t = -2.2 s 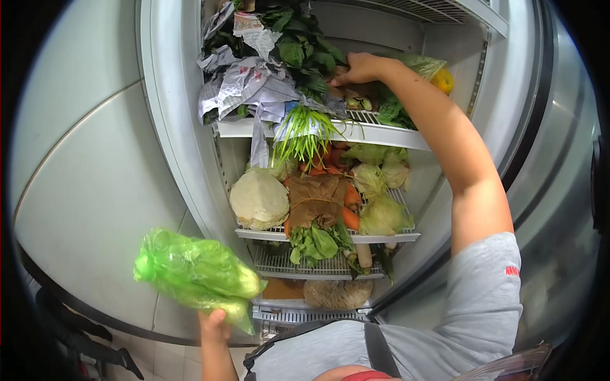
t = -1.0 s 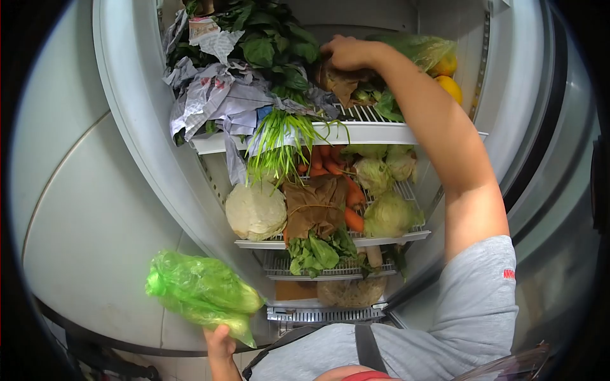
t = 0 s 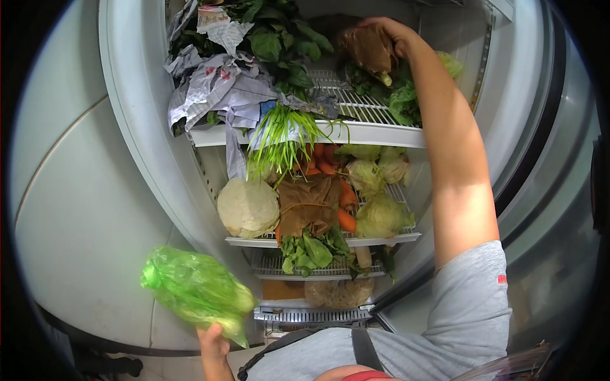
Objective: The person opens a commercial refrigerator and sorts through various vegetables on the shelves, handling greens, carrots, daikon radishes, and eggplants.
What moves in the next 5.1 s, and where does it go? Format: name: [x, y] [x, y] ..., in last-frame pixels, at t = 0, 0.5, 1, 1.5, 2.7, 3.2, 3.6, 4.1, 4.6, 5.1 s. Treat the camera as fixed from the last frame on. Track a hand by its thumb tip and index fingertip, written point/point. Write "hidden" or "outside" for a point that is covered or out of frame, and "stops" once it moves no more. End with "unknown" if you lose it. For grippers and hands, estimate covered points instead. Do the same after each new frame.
green plastic bag of bok choy: [197, 290] [199, 286] [214, 275] [189, 295] [190, 293] [191, 293] [191, 296] [185, 305] [190, 298] [188, 298]
bok choy wrapped in brown paper: [370, 51] [345, 83] stops
bunch of small-leaf herbs: hidden hidden hidden hidden [367, 54] [349, 39] [351, 35] [351, 35] [351, 35] [356, 42]
left hand: [217, 324]/[206, 294] [216, 323]/[207, 291] [227, 315]/[219, 282] [207, 327]/[200, 299] [209, 324]/[198, 297] [214, 327]/[201, 297] [214, 332]/[199, 302] [209, 336]/[192, 308] [216, 333]/[198, 302] [217, 339]/[197, 303]
right hand: [359, 19]/[356, 27] [369, 58]/[378, 29] [383, 58]/[374, 39] [369, 43]/[371, 39] [356, 46]/[363, 44] [336, 22]/[342, 18] [292, 48]/[275, 6] [300, 2]/outside [296, 31]/outside [334, 24]/[339, 1]

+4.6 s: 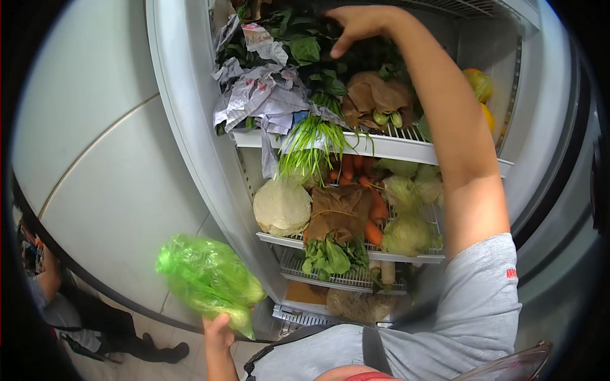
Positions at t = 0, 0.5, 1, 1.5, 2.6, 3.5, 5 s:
green plastic bag of bok choy: [210, 278] [208, 278] [220, 273] [229, 272] [221, 263] [198, 248] [197, 223]
bunch of small-leaf herbs: [386, 65] [382, 59] [449, 23] [400, 58] [469, 133] stops
yellow citrus fruit: [478, 85] [478, 85] [478, 85] hidden [465, 78] [485, 131] [485, 131]
left hand: [224, 313]/[217, 284] [223, 318]/[215, 284] [233, 317]/[228, 281] [240, 316]/[236, 278] [229, 307]/[230, 270] [209, 304]/[213, 258] [192, 284]/[219, 239]
right hand: [331, 47]/[319, 16] [367, 40]/[374, 16] [443, 14]/[444, 14] [410, 49]/[409, 39] [466, 96]/[459, 55] [432, 71]/[440, 58] [406, 85]/[407, 70]

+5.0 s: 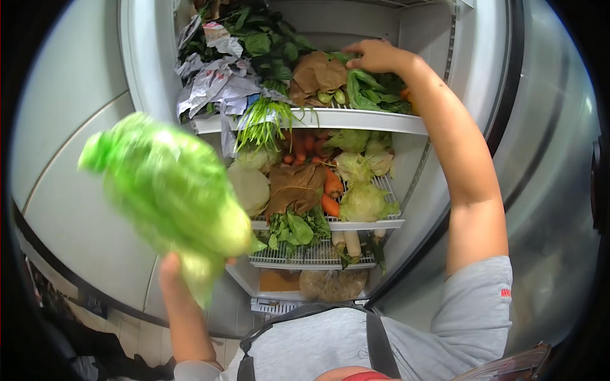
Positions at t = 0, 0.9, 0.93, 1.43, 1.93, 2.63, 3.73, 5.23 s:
green plastic bag of bok choy: [170, 195] [261, 169] [264, 166] [438, 156] [462, 132] [318, 30] hidden hidden
banded leafy greens in brown paper: [295, 200] [295, 200] [295, 200] [295, 200] [295, 200] [294, 192] [305, 207] [303, 218]
left hand: [169, 252]/[189, 212] [225, 214]/[250, 182] [224, 213]/[248, 179] [303, 248]/[302, 196] [298, 236]/[306, 200] [293, 242]/[303, 202] [277, 226]/[269, 208] [268, 236]/[291, 217]
right hand: [346, 66]/[347, 55] [295, 202]/[299, 132] [302, 196]/[302, 132] [491, 193]/[483, 167] [491, 119]/[484, 89] [341, 13]/[333, 16] [324, 234]/[315, 215] [328, 232]/[327, 204]

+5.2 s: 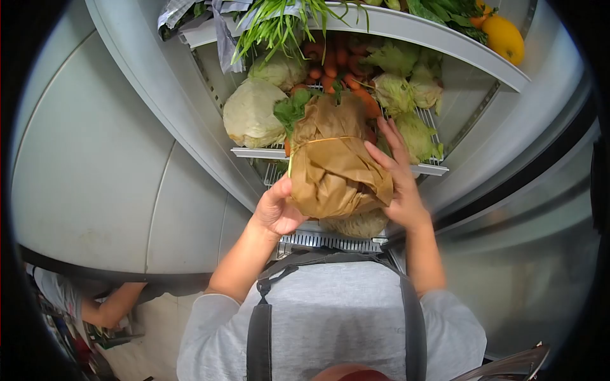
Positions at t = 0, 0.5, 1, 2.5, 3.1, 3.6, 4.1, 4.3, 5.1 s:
banded leafy greens in brown paper: [334, 157] [309, 134] [309, 124] [366, 135] [372, 131] [361, 128] [387, 152] [464, 116] outside
left hand: [285, 180]/[317, 151] [329, 196]/[289, 130] [330, 191]/[295, 131] [361, 184]/[335, 117] unknown
right hand: [365, 177]/[370, 141] [331, 177]/[337, 127] [331, 168]/[336, 145] [398, 149]/[417, 131] [381, 159]/[387, 154] [368, 186]/[380, 164] [382, 242]/[434, 154] [444, 240]/[500, 141] [442, 21]/outside

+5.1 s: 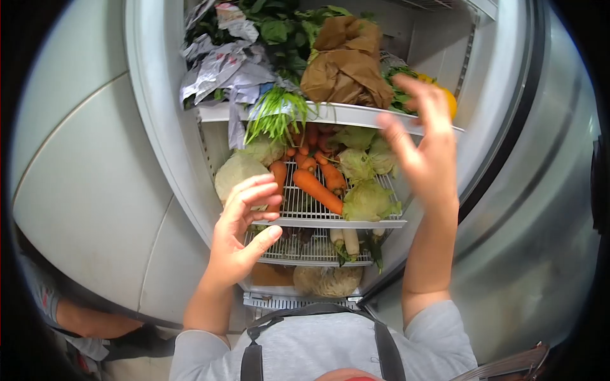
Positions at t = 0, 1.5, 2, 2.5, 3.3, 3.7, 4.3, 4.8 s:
round iceberg lettuce head: [368, 203] [368, 203] [368, 203] [368, 203] [375, 200] [363, 175] [394, 176] [388, 178]
left hand: [281, 228]/[274, 184] [317, 182]/[322, 170] [316, 156]/[315, 151] [335, 162]/[338, 157] [376, 216]/[382, 177] [382, 189]/[378, 160] [390, 197]/[417, 184] [380, 218]/[390, 213]
right hand: [376, 118]/[394, 84] [330, 294]/[312, 279] [379, 310]/[379, 298] [373, 310]/[372, 298] [386, 300]/[380, 298] [381, 307]/[377, 304] [389, 306]/[382, 305] [398, 285]/[389, 277]

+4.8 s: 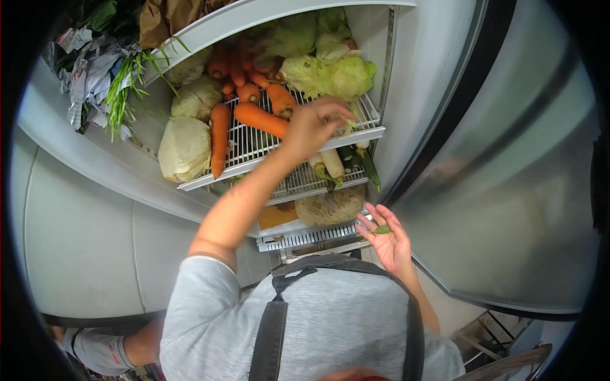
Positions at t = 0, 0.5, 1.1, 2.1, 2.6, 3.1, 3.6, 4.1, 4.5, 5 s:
loose lettuce leaf: [347, 120] [376, 219] [378, 229] [400, 251] [396, 241] [397, 238] [396, 246] [399, 240] [401, 237] [392, 228]
ruffled pale lettuce head: hidden hidden hidden hidden hidden hidden hidden hidden [237, 34] [315, 108]
left hand: [342, 134]/[353, 125] [301, 88]/[299, 66] [306, 90]/[310, 85] [321, 13]/outside [314, 8]/outside [275, 12]/[270, 6] [283, 15]/outside [237, 9]/[223, 1] [215, 14]/[210, 13] [307, 91]/[305, 73]
right hand: [391, 216]/[377, 205] [385, 208]/[378, 202] [389, 213]/[380, 206] [404, 243]/[405, 236] [400, 233]/[401, 225] [401, 230]/[402, 224] [400, 237]/[401, 231] [403, 230]/[404, 224] [405, 230]/[404, 223] [395, 215]/[393, 209]

